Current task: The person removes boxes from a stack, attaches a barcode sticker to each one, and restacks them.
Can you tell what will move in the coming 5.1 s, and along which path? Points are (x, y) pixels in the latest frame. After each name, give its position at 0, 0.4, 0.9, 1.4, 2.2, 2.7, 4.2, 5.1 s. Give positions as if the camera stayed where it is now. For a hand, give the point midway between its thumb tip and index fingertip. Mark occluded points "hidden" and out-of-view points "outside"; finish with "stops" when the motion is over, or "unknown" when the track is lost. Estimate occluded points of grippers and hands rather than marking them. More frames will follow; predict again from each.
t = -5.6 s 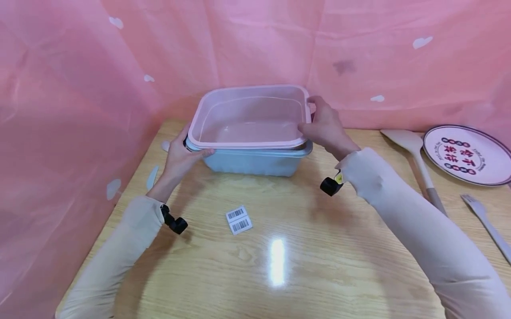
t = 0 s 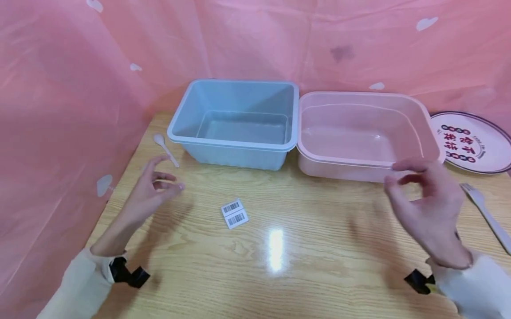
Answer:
white barcode sticker: (232, 207) (232, 207) (232, 207) (233, 209) (239, 191) (252, 189) (275, 199) (278, 195)
white barcode sticker: (236, 219) (236, 219) (236, 219) (236, 221) (241, 206) (252, 204) (279, 211) (278, 213)
pale blue sticker backing sheet: (234, 214) (234, 214) (234, 214) (235, 215) (240, 199) (251, 196) (278, 207) (277, 206)
left hand: (186, 170) (222, 211) (232, 214) (237, 211) (241, 200) (252, 199) (281, 202) (279, 205)
right hand: (403, 169) (311, 197) (268, 201) (247, 212) (254, 199) (275, 193) (285, 199) (292, 196)

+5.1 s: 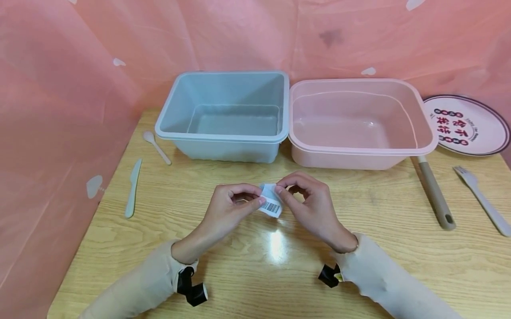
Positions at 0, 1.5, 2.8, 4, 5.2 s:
white barcode sticker: (271, 190) (284, 183) (284, 189) (271, 184) (275, 188)
white barcode sticker: (271, 207) (262, 214) hidden (255, 218) (255, 218)
pale blue sticker backing sheet: (271, 200) (263, 205) (258, 212) stops
left hand: (273, 199) (262, 206) (280, 213) (278, 190) (272, 190)
right hand: (285, 190) (300, 178) (299, 183) (285, 190) (295, 187)

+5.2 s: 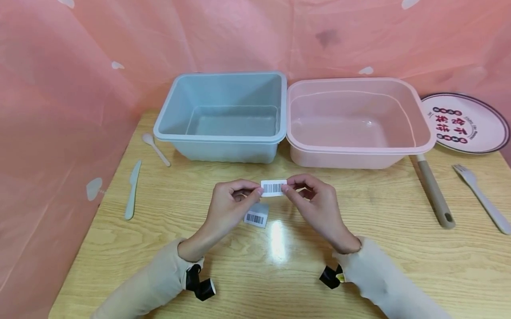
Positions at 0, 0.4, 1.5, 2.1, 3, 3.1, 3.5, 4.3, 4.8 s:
white barcode sticker: (273, 188) (269, 188) (233, 172) (219, 158) (216, 150) stops
left hand: (270, 191) (267, 189) (233, 173) (221, 158) (217, 150) (217, 150) (217, 149) (225, 154) (227, 160)
right hand: (293, 187) (290, 189) (251, 173) (235, 159) (233, 153) (233, 153) (234, 153) (228, 161) (238, 164)

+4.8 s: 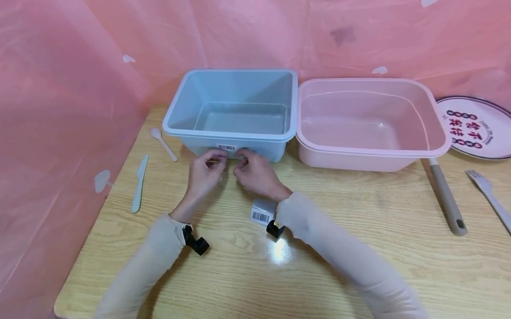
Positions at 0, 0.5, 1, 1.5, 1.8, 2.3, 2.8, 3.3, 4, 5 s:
white barcode sticker: (261, 217) (261, 217) (265, 219) (272, 214) (278, 213) (278, 212) (278, 210) (279, 211) (278, 217) (279, 223)
pale blue sticker backing sheet: (263, 212) (263, 212) (265, 214) (274, 208) (280, 208) (281, 209) (282, 206) (283, 203) (281, 206) (276, 208)
left hand: (234, 157) (256, 198) (268, 212) (275, 208) (282, 207) (285, 206) (287, 207) (287, 207) (285, 209) (275, 203)
right hand: (244, 162) (284, 196) (278, 216) (287, 206) (289, 209) (286, 210) (288, 211) (290, 212) (288, 220) (291, 234)

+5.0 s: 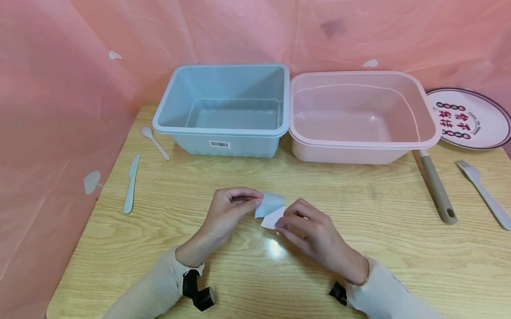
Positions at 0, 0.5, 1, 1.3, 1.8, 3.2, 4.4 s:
white barcode sticker: (272, 219) (277, 223) (284, 230) (290, 230) (291, 223) (299, 207) (346, 166)
pale blue sticker backing sheet: (270, 204) (266, 206) (267, 204) (262, 201) (259, 205) stops
left hand: (270, 200) (266, 199) (265, 197) (264, 199) (257, 200) (293, 208) (344, 166)
right hand: (285, 230) (289, 235) (298, 239) (304, 239) (306, 232) (321, 212) (367, 174)

